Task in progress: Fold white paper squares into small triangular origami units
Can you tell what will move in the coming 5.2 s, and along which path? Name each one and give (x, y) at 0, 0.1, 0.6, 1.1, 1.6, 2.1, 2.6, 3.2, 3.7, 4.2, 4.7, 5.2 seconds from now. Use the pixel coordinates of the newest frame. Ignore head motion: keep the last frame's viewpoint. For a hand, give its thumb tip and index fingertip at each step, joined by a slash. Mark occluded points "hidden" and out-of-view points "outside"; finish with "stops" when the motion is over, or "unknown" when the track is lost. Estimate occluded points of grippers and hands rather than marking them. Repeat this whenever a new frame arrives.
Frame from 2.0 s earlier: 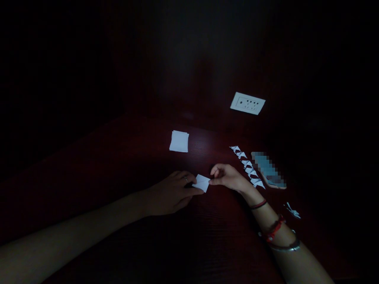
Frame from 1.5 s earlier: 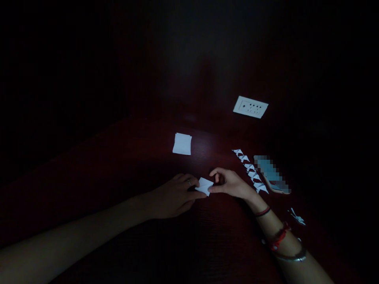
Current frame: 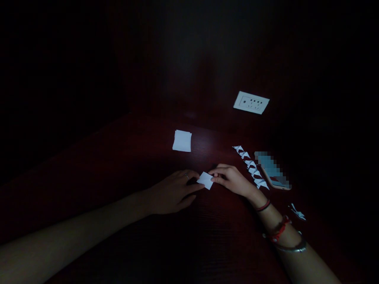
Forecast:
white origami paper sheet: (205, 181) (205, 181) (205, 181) (210, 182) (209, 182) (209, 181) (209, 181) (210, 181) (211, 184) (211, 181) (200, 186) (198, 187)
left hand: (195, 197)/(206, 187) (195, 197)/(206, 188) (194, 198)/(206, 188) (194, 196)/(206, 190) (194, 197)/(207, 190) (194, 196)/(206, 190) (194, 197)/(206, 191) (194, 197)/(206, 190) (194, 197)/(206, 191) (199, 186)/(202, 178) (198, 182)/(198, 182) (195, 177)/(197, 182)
right hand: (213, 179)/(207, 175) (213, 179)/(207, 174) (212, 179)/(207, 175) (215, 168)/(215, 169) (211, 176)/(207, 174) (210, 181)/(205, 174) (211, 180)/(203, 169) (210, 180)/(203, 169) (213, 179)/(208, 173) (213, 172)/(215, 174) (208, 179)/(202, 175) (208, 180)/(200, 178)

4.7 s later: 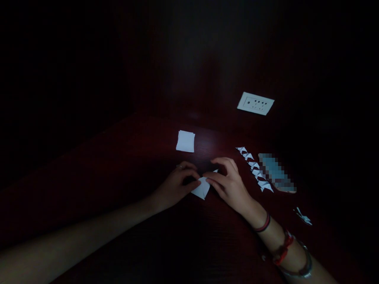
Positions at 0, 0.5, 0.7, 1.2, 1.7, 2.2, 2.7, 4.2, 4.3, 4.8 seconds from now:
left hand: (200, 182)/(200, 183) (198, 178)/(200, 183) (199, 180)/(200, 183) (198, 176)/(200, 182) (199, 177)/(202, 181) (200, 178)/(202, 182) (203, 184)/(204, 184) (203, 200)/(209, 192) (200, 190)/(204, 186) (197, 191)/(206, 190)
right hand: (211, 180)/(204, 176) (210, 181)/(202, 178) (209, 181)/(204, 181) (205, 189)/(204, 179) (205, 188)/(201, 180) (207, 184)/(201, 179) (207, 183)/(202, 179) (214, 182)/(213, 182) stops

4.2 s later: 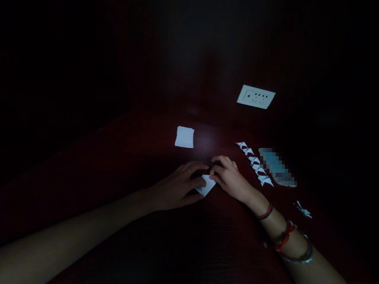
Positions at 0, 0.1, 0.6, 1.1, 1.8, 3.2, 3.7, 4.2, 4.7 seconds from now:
white origami paper sheet: (207, 185) (206, 185) (206, 184) (205, 183) (204, 183) (201, 179) (204, 180) (201, 182) (198, 182)
left hand: (202, 195)/(208, 187) (198, 184)/(202, 180) (196, 186)/(204, 185) (195, 182)/(206, 174) (194, 183)/(201, 176) (186, 187)/(196, 177) (190, 176)/(198, 167) (187, 175)/(194, 165) (191, 188)/(198, 179)
right hand: (213, 176)/(212, 177) (214, 176)/(212, 177) (213, 175)/(212, 176) (215, 178)/(205, 177) (216, 179)/(212, 179) (215, 187)/(211, 177) (216, 176)/(210, 170) (212, 182)/(208, 177) (211, 185)/(205, 184)

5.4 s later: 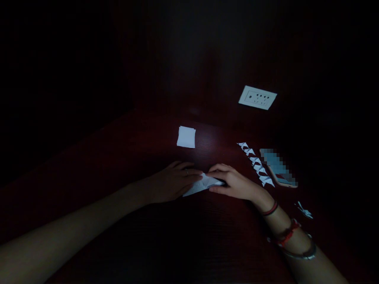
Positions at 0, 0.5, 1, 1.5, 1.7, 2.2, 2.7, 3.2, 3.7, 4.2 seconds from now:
white origami paper sheet: (202, 183) (202, 183) (202, 181) (197, 184) (199, 182) (195, 185) (198, 180) (197, 181) (198, 175) (200, 176)
left hand: (192, 185)/(204, 178) (191, 185)/(203, 178) (190, 184)/(202, 177) (195, 186)/(201, 172) (197, 176)/(197, 172) (195, 172)/(196, 173) (196, 167)/(198, 169) (197, 170)/(199, 171) (192, 164)/(193, 167) (196, 171)/(199, 166)
right hand: (212, 190)/(204, 179) (218, 194)/(213, 184) (224, 185)/(225, 187) (210, 180)/(209, 180) (210, 180)/(207, 176) (209, 177)/(206, 175) (215, 173)/(212, 174) (212, 174)/(210, 176) (225, 169)/(224, 172) (217, 170)/(216, 172)

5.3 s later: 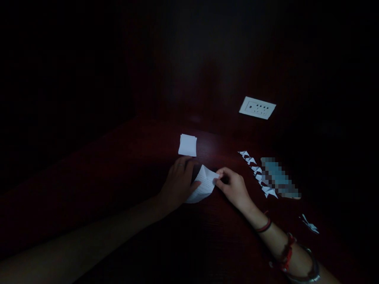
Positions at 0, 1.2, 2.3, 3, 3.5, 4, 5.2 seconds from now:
white origami paper sheet: (203, 184) (199, 193) (201, 195) (199, 192) (202, 188) stops
left hand: (198, 180)/(198, 166) (195, 190)/(203, 180) (197, 193)/(202, 177) (196, 188)/(198, 168) (196, 187)/(204, 177) stops
right hand: (218, 180)/(216, 179) (210, 192)/(203, 186) (214, 194)/(205, 189) (209, 192)/(205, 186) (214, 184)/(212, 185) (217, 177)/(212, 172) (218, 181)/(224, 168)

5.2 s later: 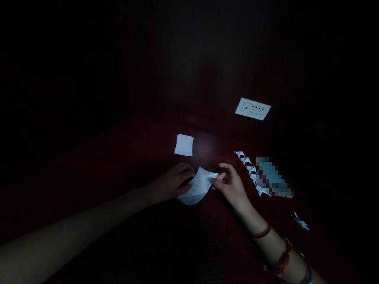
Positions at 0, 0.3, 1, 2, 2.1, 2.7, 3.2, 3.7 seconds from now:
white origami paper sheet: (198, 186) (197, 189) (194, 190) (193, 190) (193, 191) (191, 190) (190, 191) (194, 194)
left hand: (192, 185)/(198, 179) (191, 185)/(197, 179) (192, 185)/(198, 183) (192, 181)/(197, 171) (191, 179)/(196, 169) (191, 179)/(197, 175) (193, 178)/(194, 179) (193, 183)/(196, 179)
right hand: (213, 180)/(219, 166) (212, 182)/(217, 165) (208, 189)/(202, 182) (208, 185)/(204, 167) (208, 187)/(203, 168) (203, 187)/(196, 180) (203, 185)/(196, 184) (204, 187)/(199, 182)

